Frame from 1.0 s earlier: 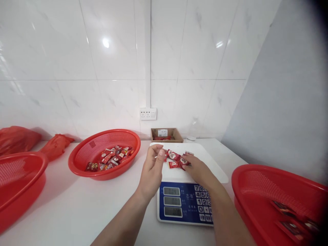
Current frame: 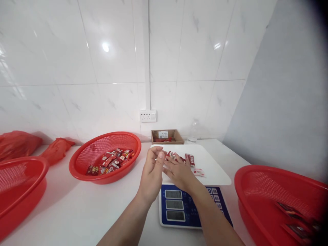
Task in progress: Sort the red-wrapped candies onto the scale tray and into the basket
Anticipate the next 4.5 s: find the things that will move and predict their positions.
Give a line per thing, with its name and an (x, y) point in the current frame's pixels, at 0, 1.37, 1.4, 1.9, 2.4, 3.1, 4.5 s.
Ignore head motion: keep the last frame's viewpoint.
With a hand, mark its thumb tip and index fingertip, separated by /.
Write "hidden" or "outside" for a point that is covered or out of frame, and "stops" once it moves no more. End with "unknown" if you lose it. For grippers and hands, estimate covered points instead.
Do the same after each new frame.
handful of red-wrapped candies: (297, 223) (297, 223) (297, 223) (297, 223) (282, 213) (266, 203) (285, 226)
left hand: (161, 152)/(163, 151) (163, 152)/(165, 148) (164, 153)/(165, 149) (163, 154)/(165, 149) (164, 153)/(166, 150) (172, 157)/(173, 156) (175, 160)/(176, 160)
right hand: (162, 167)/(161, 162) (247, 220)/(231, 192) (264, 228)/(244, 197) (314, 242)/(296, 220) unknown

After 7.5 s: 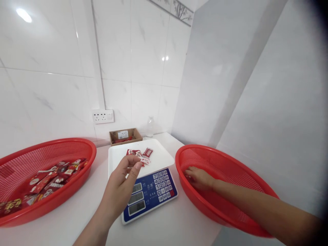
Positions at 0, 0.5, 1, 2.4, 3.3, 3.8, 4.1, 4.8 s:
handful of red-wrapped candies: (189, 176) (179, 181) (137, 156) (141, 156) (150, 147) (148, 147) (138, 155) (131, 160)
dark red and black candy: hidden hidden hidden (120, 157) (124, 168) (127, 169) (115, 169) (115, 169)
maroon candy with white round label: hidden hidden (144, 149) hidden (153, 144) (154, 144) (145, 149) (139, 151)
orange-red candy: hidden (179, 173) (135, 148) hidden hidden hidden (134, 152) (124, 158)
left hand: (141, 161)/(142, 163) (144, 165)/(147, 160) (121, 155)/(123, 153) (123, 153)/(128, 155) (126, 169)/(128, 166) (128, 166)/(135, 159) (142, 165)/(137, 154) (131, 157)/(133, 155)
right hand: (188, 179)/(187, 180) (175, 157)/(168, 168) (130, 150)/(134, 146) (131, 152)/(133, 156) (144, 141)/(145, 144) (144, 139)/(144, 141) (136, 144)/(137, 146) (130, 147)/(129, 148)

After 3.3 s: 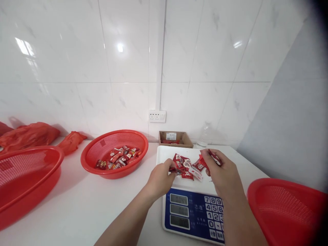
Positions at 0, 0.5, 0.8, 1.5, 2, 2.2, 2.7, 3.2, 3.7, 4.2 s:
handful of red-wrapped candies: (209, 159) (207, 159) (192, 164) (183, 167) (190, 167) (190, 170) (183, 164) (180, 165) stops
dark red and black candy: (173, 171) (177, 174) (166, 170) stops
maroon candy with white round label: (215, 158) (216, 158) (203, 161) (195, 160) (200, 159) (200, 157) (197, 155) (189, 162) (186, 167) (185, 168)
orange-red candy: hidden hidden (187, 159) (176, 161) (186, 169) (185, 170) (178, 163) (172, 157) (169, 160) hidden
left hand: (174, 173)/(176, 170) (178, 171)/(185, 166) (198, 178)/(190, 162) (184, 163)/(185, 161) (194, 173)/(196, 169) (201, 180)/(196, 165) (187, 167)/(187, 166) (176, 159)/(181, 157) (178, 157)/(184, 155) (183, 161)/(185, 157)
right hand: (202, 150)/(201, 153) (203, 148)/(201, 150) (192, 152)/(192, 153) (185, 153)/(181, 153) (206, 152)/(194, 153) (206, 151)/(194, 152) (207, 147)/(192, 143) (195, 149)/(185, 147) (186, 156)/(180, 151) (184, 157)/(179, 152)

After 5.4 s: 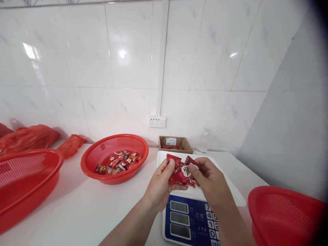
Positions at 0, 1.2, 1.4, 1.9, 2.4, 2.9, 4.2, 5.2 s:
handful of red-wrapped candies: (179, 172) (180, 174) (178, 172) (163, 161) (165, 164) (167, 165) (170, 165) (181, 173)
dark red and black candy: (170, 178) (170, 178) (170, 178) (170, 178) (176, 173) (188, 177) stops
maroon candy with white round label: (187, 172) (186, 175) (183, 173) (164, 154) (167, 156) (169, 157) (171, 157) (187, 172)
orange-red candy: hidden (175, 160) (176, 161) (155, 151) (158, 152) (162, 153) (173, 153) (186, 160)
left hand: (174, 159)/(181, 161) (188, 169)/(186, 176) (191, 172)/(188, 179) (165, 154)/(167, 160) (167, 156)/(169, 165) (169, 157)/(171, 164) (173, 158)/(173, 163) (191, 172)/(188, 177)
right hand: (189, 163)/(191, 166) (188, 164)/(194, 178) (186, 164)/(194, 179) (185, 169)/(182, 167) (185, 171)/(179, 165) (185, 174)/(182, 168) (170, 177)/(169, 171) (198, 163)/(191, 167)

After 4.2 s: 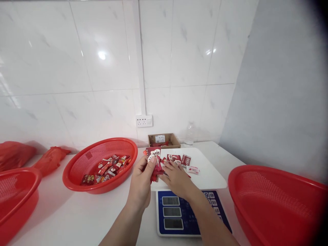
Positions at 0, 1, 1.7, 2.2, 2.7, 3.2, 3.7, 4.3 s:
handful of red-wrapped candies: (154, 164) (165, 169) (153, 166) (155, 168) (164, 169) (160, 171) (156, 166) (156, 167)
maroon candy with white round label: (154, 156) (171, 167) (188, 173) (186, 176) (183, 176) stops
orange-red candy: (146, 153) (160, 158) (143, 152) (147, 154) (164, 165) (179, 159) (162, 180) (162, 180)
left hand: (156, 157)/(157, 161) (173, 167)/(173, 172) (155, 156)/(158, 157) (159, 159)/(162, 160) (173, 172)/(169, 157) (169, 169)/(168, 161) (162, 162)/(160, 157) (163, 163)/(161, 158)
right hand: (159, 175)/(159, 169) (181, 157)/(176, 162) (189, 163)/(193, 172) (186, 168)/(192, 173) (180, 159)/(184, 170) (186, 153)/(186, 161) (167, 169)/(169, 175) (184, 167)/(182, 166)

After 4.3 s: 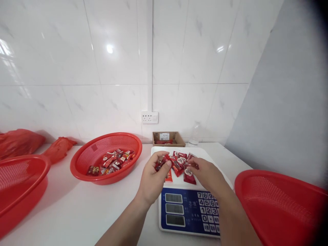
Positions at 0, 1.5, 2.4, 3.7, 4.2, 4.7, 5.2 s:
handful of red-wrapped candies: (163, 163) (163, 164) (164, 163) (164, 163) (170, 176) (176, 187) (172, 178)
maroon candy with white round label: (189, 176) (181, 177) (170, 181) stops
red candy with white lettering: hidden hidden hidden hidden (173, 181) (177, 191) (172, 183)
left hand: (170, 160)/(168, 155) (171, 159)/(169, 154) (171, 161)/(169, 154) (171, 160)/(168, 154) (168, 155)/(177, 157) (184, 166)/(183, 160) (173, 159)/(176, 160)
right hand: (190, 166)/(187, 165) (177, 169)/(176, 163) (168, 167)/(165, 162) (185, 163)/(181, 160) (173, 161)/(166, 157) (191, 156)/(186, 145) (191, 155)/(193, 139)

